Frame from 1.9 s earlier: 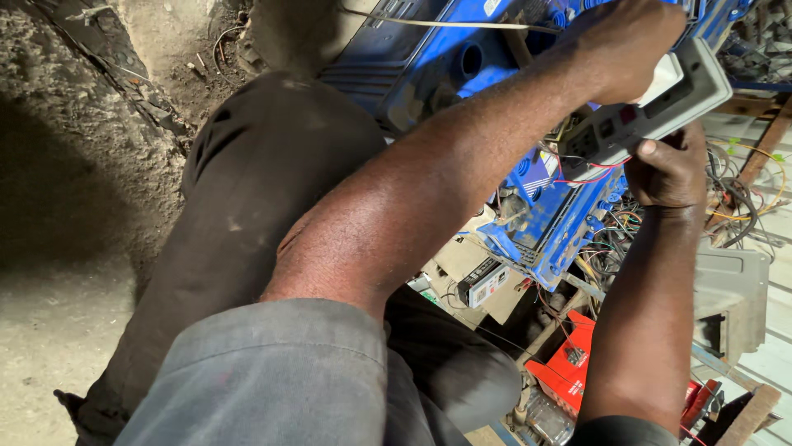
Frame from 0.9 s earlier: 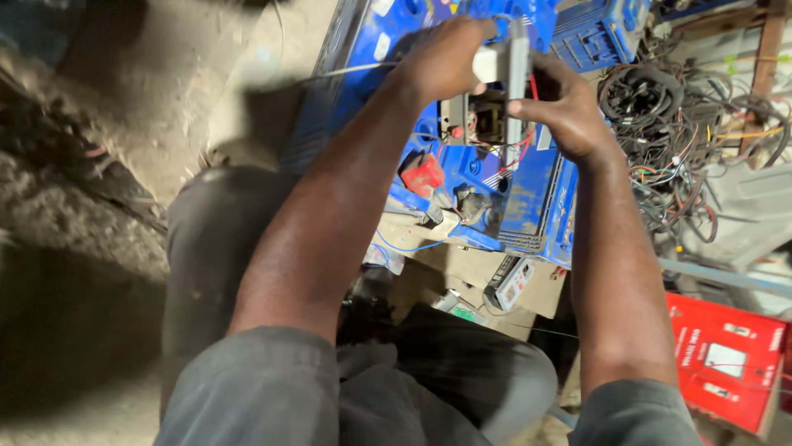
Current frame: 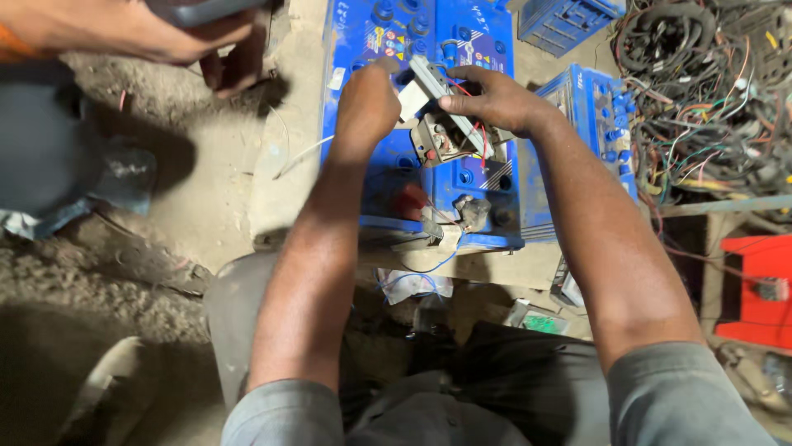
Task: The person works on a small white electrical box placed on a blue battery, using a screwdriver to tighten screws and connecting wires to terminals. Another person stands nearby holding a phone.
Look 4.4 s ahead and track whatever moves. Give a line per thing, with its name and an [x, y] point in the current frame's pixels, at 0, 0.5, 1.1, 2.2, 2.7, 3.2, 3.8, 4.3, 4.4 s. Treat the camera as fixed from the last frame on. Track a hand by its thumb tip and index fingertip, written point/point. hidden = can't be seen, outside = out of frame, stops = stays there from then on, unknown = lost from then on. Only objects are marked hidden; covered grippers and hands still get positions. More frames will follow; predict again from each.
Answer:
white socket faceplate with red wires: [450, 105] [444, 109] [449, 102] [435, 117] [441, 103] [448, 105] stops
left hand: [385, 91]/[394, 69] [400, 101]/[425, 53] [421, 101]/[435, 68] [378, 107]/[391, 106] [399, 114]/[401, 107] [384, 87]/[377, 58] [405, 241]/[394, 227] [352, 201]/[343, 192] [361, 183]/[357, 167]
right hand: [445, 105]/[453, 76] [479, 90]/[478, 83] [477, 158]/[485, 133] [478, 162]/[495, 131] [495, 122]/[507, 94] [552, 170]/[565, 150] [512, 285]/[513, 290] [478, 308]/[480, 313] [480, 302]/[482, 307]

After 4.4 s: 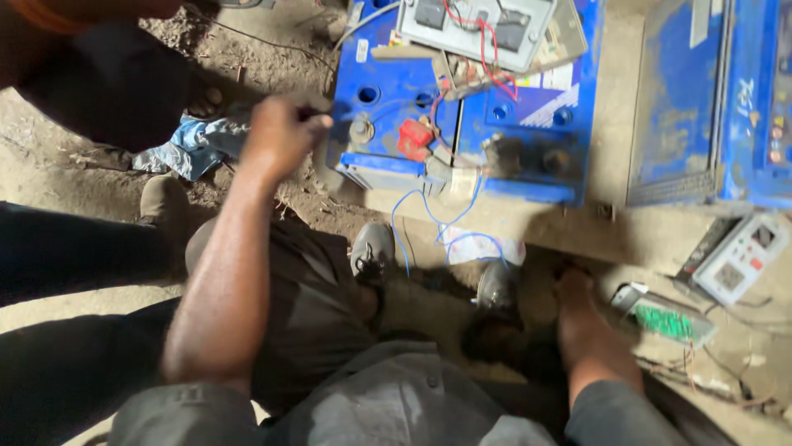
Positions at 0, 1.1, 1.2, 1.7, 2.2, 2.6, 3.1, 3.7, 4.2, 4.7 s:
thin blue wire: [433, 223] [437, 228] [432, 231] [438, 226] [443, 222] [440, 224] [438, 222] [445, 214] [461, 214] [464, 210]
left hand: [332, 122]/[330, 106] [355, 124]/[351, 117] [360, 122]/[355, 116] [370, 113]/[365, 112] [360, 126]/[358, 116] [362, 122]/[357, 112] [360, 121]/[356, 113] [380, 108]/[377, 104] stops
right hand: [556, 274]/[559, 280] [586, 214]/[599, 208] [583, 198]/[592, 190] [583, 158]/[586, 157] [562, 168]/[562, 162] [563, 169]/[564, 162] [563, 169]/[563, 162] [577, 160]/[584, 153] [577, 156]/[579, 147] [576, 152]/[579, 142]

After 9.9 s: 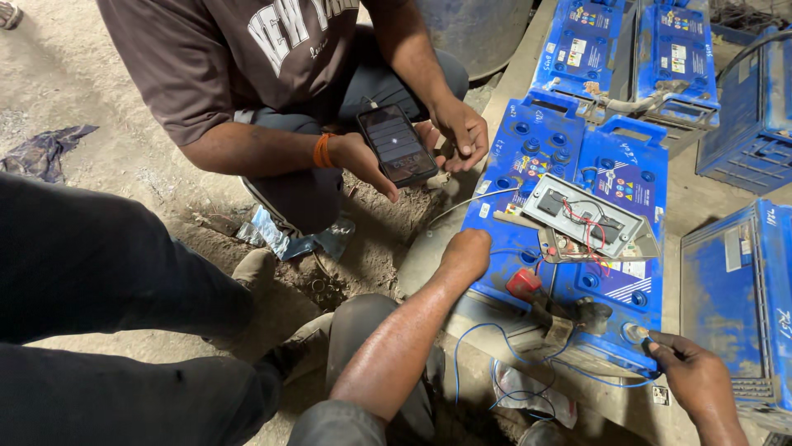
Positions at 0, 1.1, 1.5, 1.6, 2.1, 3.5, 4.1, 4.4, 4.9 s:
thin blue wire: [532, 359] [532, 368] [509, 377] [505, 379] [495, 406] [517, 396] [517, 403] [506, 393] [506, 393]
left hand: [479, 248]/[482, 250] [487, 255]/[478, 252] [475, 271]/[477, 263] [476, 279]/[475, 270] [483, 298]/[475, 286] [554, 361]/[542, 361] [526, 409]/[519, 398] [516, 251]/[508, 233] [545, 196]/[537, 191]
right hand: [653, 346]/[655, 338] [665, 365]/[674, 351] [642, 421]/[659, 399] [633, 444]/[638, 427] [638, 415]/[677, 400] [558, 319]/[560, 318] [557, 323]/[570, 317] [634, 284]/[639, 279] [652, 244]/[648, 244]

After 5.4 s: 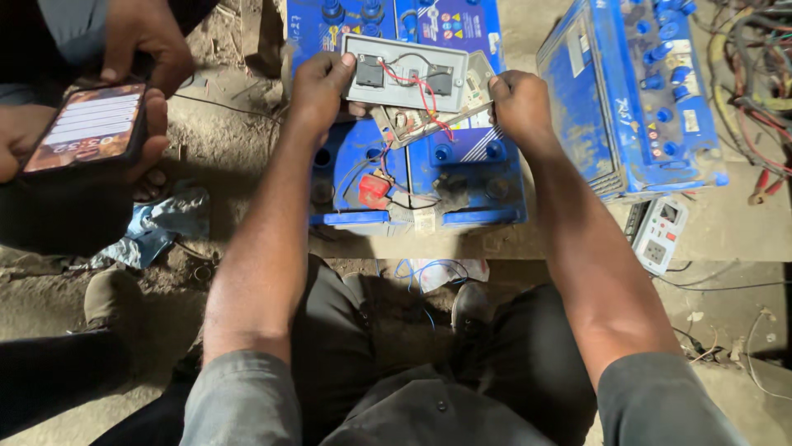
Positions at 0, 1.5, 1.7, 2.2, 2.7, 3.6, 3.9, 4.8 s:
white socket faceplate with red wires: [405, 73] [421, 283] [429, 299] [436, 318] [436, 328] [433, 326] [439, 320] [424, 314]
open electrical box base with circuit board: [436, 107] [427, 355] [432, 362] [439, 376] [442, 387] [437, 388] [440, 379] [434, 384]
white phone charger with cable: hidden [366, 251] [378, 270] [385, 284] [386, 278] [389, 252] [317, 216] hidden
left hand: [349, 55]/[358, 69] [350, 300]/[355, 283] [362, 322]/[363, 302] [372, 327]/[373, 307] [373, 338]/[372, 313] [370, 335]/[368, 307] [374, 328]/[370, 301] [358, 323]/[359, 304]
right hand: [493, 77]/[490, 90] [498, 321]/[499, 307] [500, 327]/[504, 319] [516, 337]/[533, 328] [385, 282]/[407, 282] [379, 238]/[377, 251] [304, 219]/[317, 219] unknown

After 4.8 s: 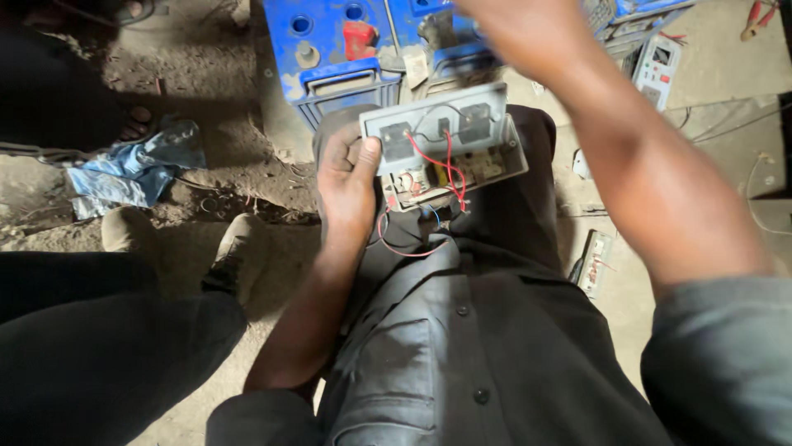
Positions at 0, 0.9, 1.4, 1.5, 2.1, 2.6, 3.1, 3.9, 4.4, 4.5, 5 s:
white socket faceplate with red wires: [434, 126] [424, 113] [418, 70] [421, 73] [427, 84] [423, 82] [429, 77] stops
open electrical box base with circuit board: [453, 171] [445, 165] [436, 122] [432, 122] [446, 128] [447, 123] [456, 108] stops
left hand: [374, 145]/[371, 129] [366, 122]/[365, 112] [368, 77]/[362, 60] [370, 80]/[362, 59] [389, 112]/[377, 92] [393, 115]/[380, 93] [399, 104]/[382, 82] [450, 147]/[432, 120] [421, 147]/[416, 125] [437, 157]/[436, 126] [468, 136]/[475, 122]

